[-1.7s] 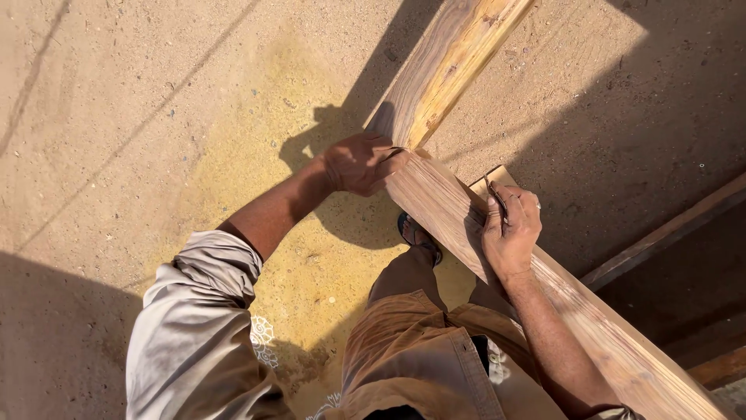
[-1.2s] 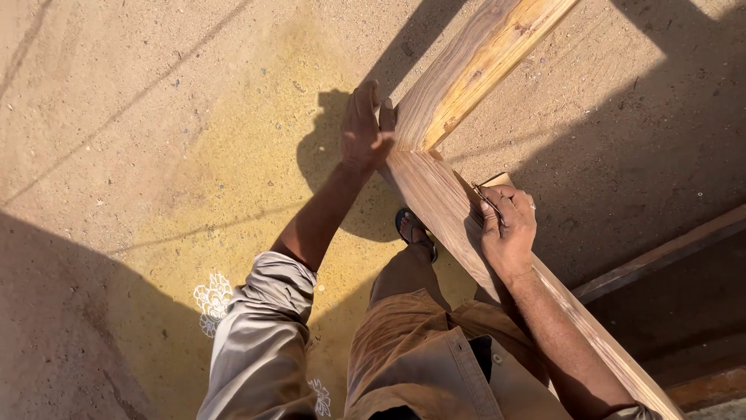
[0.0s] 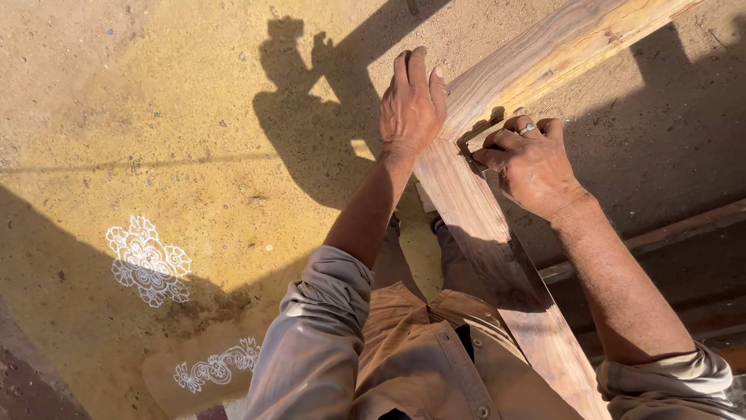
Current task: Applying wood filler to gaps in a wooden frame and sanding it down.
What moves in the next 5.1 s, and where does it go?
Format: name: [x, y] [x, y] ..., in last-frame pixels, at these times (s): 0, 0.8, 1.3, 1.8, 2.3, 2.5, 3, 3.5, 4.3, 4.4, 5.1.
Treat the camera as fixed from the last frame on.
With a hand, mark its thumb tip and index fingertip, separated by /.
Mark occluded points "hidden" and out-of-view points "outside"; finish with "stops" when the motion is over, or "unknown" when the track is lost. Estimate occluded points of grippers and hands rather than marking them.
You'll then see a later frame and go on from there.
small blue putty scraper: [477, 154] outside [514, 393] outside outside [423, 409] [491, 365] [523, 331] [520, 348] [513, 341] [520, 346]
left hand: [435, 74]/[420, 48] [438, 73]/[419, 56] [448, 80]/[432, 53] [459, 107]/[464, 63] [390, 157]/[391, 126] [419, 250]/[438, 233] [548, 313]/[577, 302] [554, 309]/[573, 295] [550, 312]/[563, 297] [551, 313]/[561, 297] [549, 313]/[554, 292]
right hand: [495, 168]/[478, 157] outside [508, 390]/[531, 392] outside outside [419, 415]/[427, 411] [478, 363]/[490, 367] [514, 323]/[528, 339] [509, 342]/[524, 358] [502, 336]/[517, 352] [507, 340]/[523, 354]

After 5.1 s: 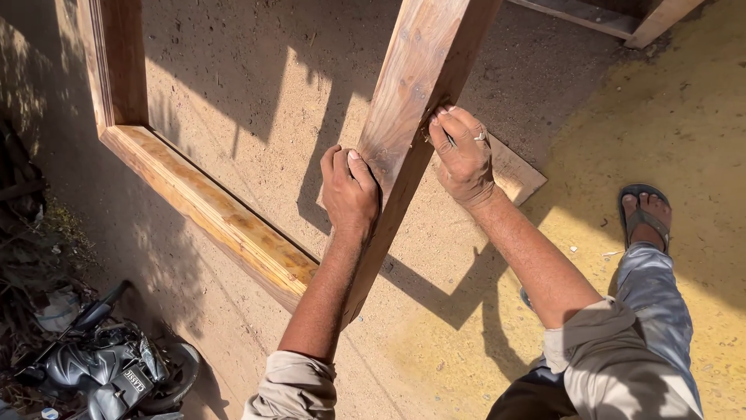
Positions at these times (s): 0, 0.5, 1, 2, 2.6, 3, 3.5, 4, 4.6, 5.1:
small blue putty scraper: [434, 126] [424, 139] [476, 64] [459, 89] [460, 83] [455, 70] [479, 56] [460, 128] [439, 147] [437, 143]
right hand: [449, 134]/[433, 120] [442, 149]/[425, 132] [494, 100]/[472, 70] [471, 98]/[459, 81] [467, 107]/[451, 86] [470, 80]/[457, 58] [482, 74]/[466, 60] [473, 159]/[452, 137] [447, 173]/[435, 160] [452, 161]/[436, 147]

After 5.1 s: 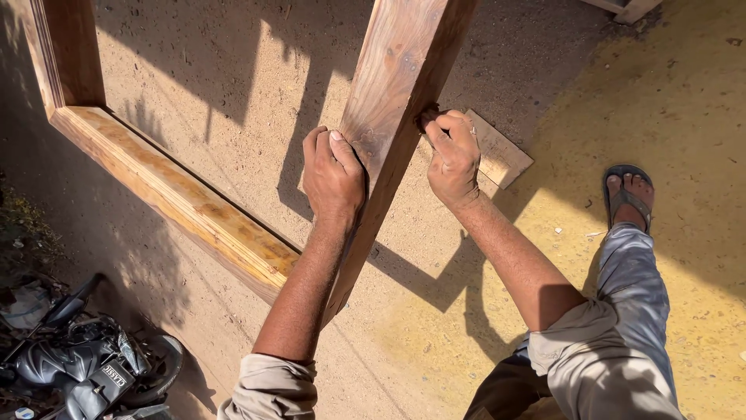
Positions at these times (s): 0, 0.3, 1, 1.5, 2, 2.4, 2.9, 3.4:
small blue putty scraper: [428, 119] [419, 145] [425, 101] [396, 183] [420, 135] [431, 126] [405, 167] [387, 181]
left hand: [337, 134]/[334, 134] [335, 137]/[331, 134] [333, 135]/[332, 134] [335, 136]/[332, 133] [335, 135]/[333, 133] [335, 138]/[334, 136] [337, 132]/[335, 130] [322, 130]/[326, 132]
right hand: [445, 139]/[427, 123] [435, 156]/[419, 147] [435, 115]/[421, 98] [418, 188]/[399, 178] [423, 151]/[415, 140] [432, 144]/[428, 131] [417, 174]/[407, 163] [391, 193]/[382, 178]

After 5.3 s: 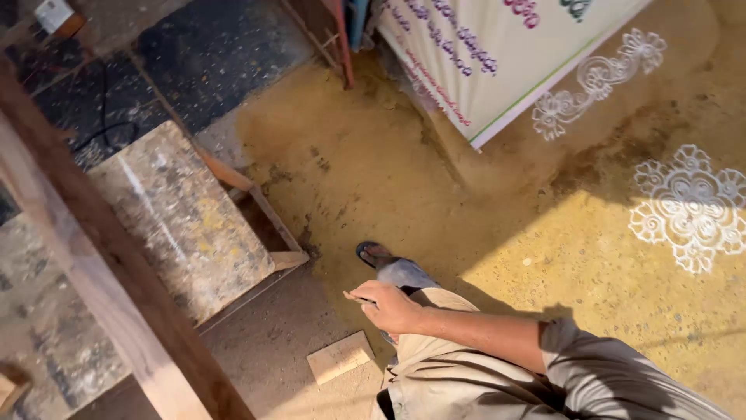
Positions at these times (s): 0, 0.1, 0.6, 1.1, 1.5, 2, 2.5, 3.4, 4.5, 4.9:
small blue putty scraper: [360, 300] [372, 281] [364, 208] [204, 227] [151, 251] [123, 253] [117, 270] [126, 251] [113, 242] [121, 228]
left hand: [257, 414]/[235, 409] [270, 380]/[254, 366] [151, 296]/[148, 259] [79, 283]/[74, 300] [79, 295]/[88, 310] [82, 297]/[100, 310] [77, 299]/[99, 311] [78, 300]/[99, 313] stops
right hand: [366, 306]/[354, 295] [372, 285]/[359, 274] [366, 209]/[365, 205] [212, 226]/[200, 221] [158, 244]/[153, 242] [125, 277]/[125, 251] [124, 289]/[113, 269] [140, 251]/[118, 250] [132, 245]/[106, 237] [146, 237]/[116, 233]

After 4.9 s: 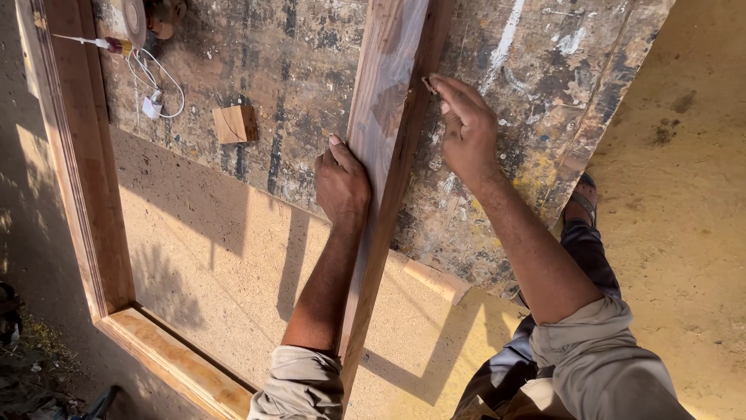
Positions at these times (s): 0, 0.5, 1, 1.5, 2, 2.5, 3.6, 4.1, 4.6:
small blue putty scraper: [431, 87] [429, 91] [426, 100] [409, 133] [410, 150] [419, 159] [416, 158] [418, 199] [516, 29]
left hand: [336, 139]/[333, 151] [336, 139]/[337, 151] [335, 139]/[336, 151] [336, 138]/[345, 154] [337, 138]/[341, 149] [337, 136]/[344, 150] [335, 136]/[342, 147] [324, 143]/[332, 152] [374, 240]/[344, 231]
right hand: [441, 120]/[422, 95] [442, 125]/[422, 96] [444, 120]/[422, 91] [434, 145]/[411, 123] [437, 154]/[418, 135] [420, 168]/[418, 141] [417, 167]/[407, 152] [427, 197]/[420, 182] [530, 59]/[497, 42]

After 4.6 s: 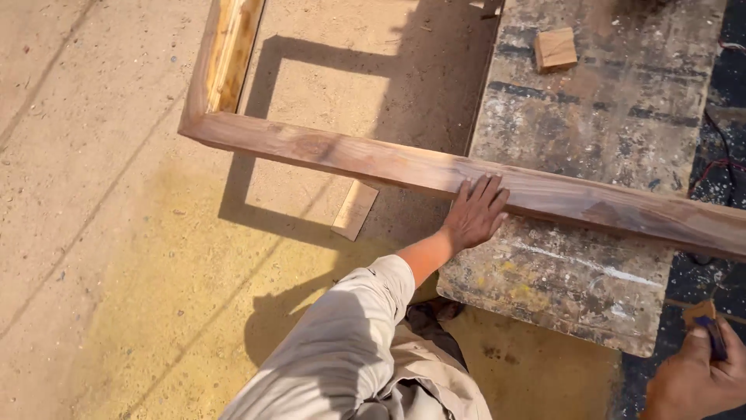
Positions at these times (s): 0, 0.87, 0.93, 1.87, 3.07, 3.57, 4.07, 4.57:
small blue putty scraper: [705, 327] [192, 275] [178, 275] [62, 20] outside outside outside outside
left hand: [499, 216]/[499, 189] [181, 348]/[180, 343] [176, 339]/[178, 334] unknown
right hand: [686, 331]/[696, 317] [199, 282]/[189, 271] [185, 281]/[175, 270] [59, 30]/[58, 23] outside outside outside outside

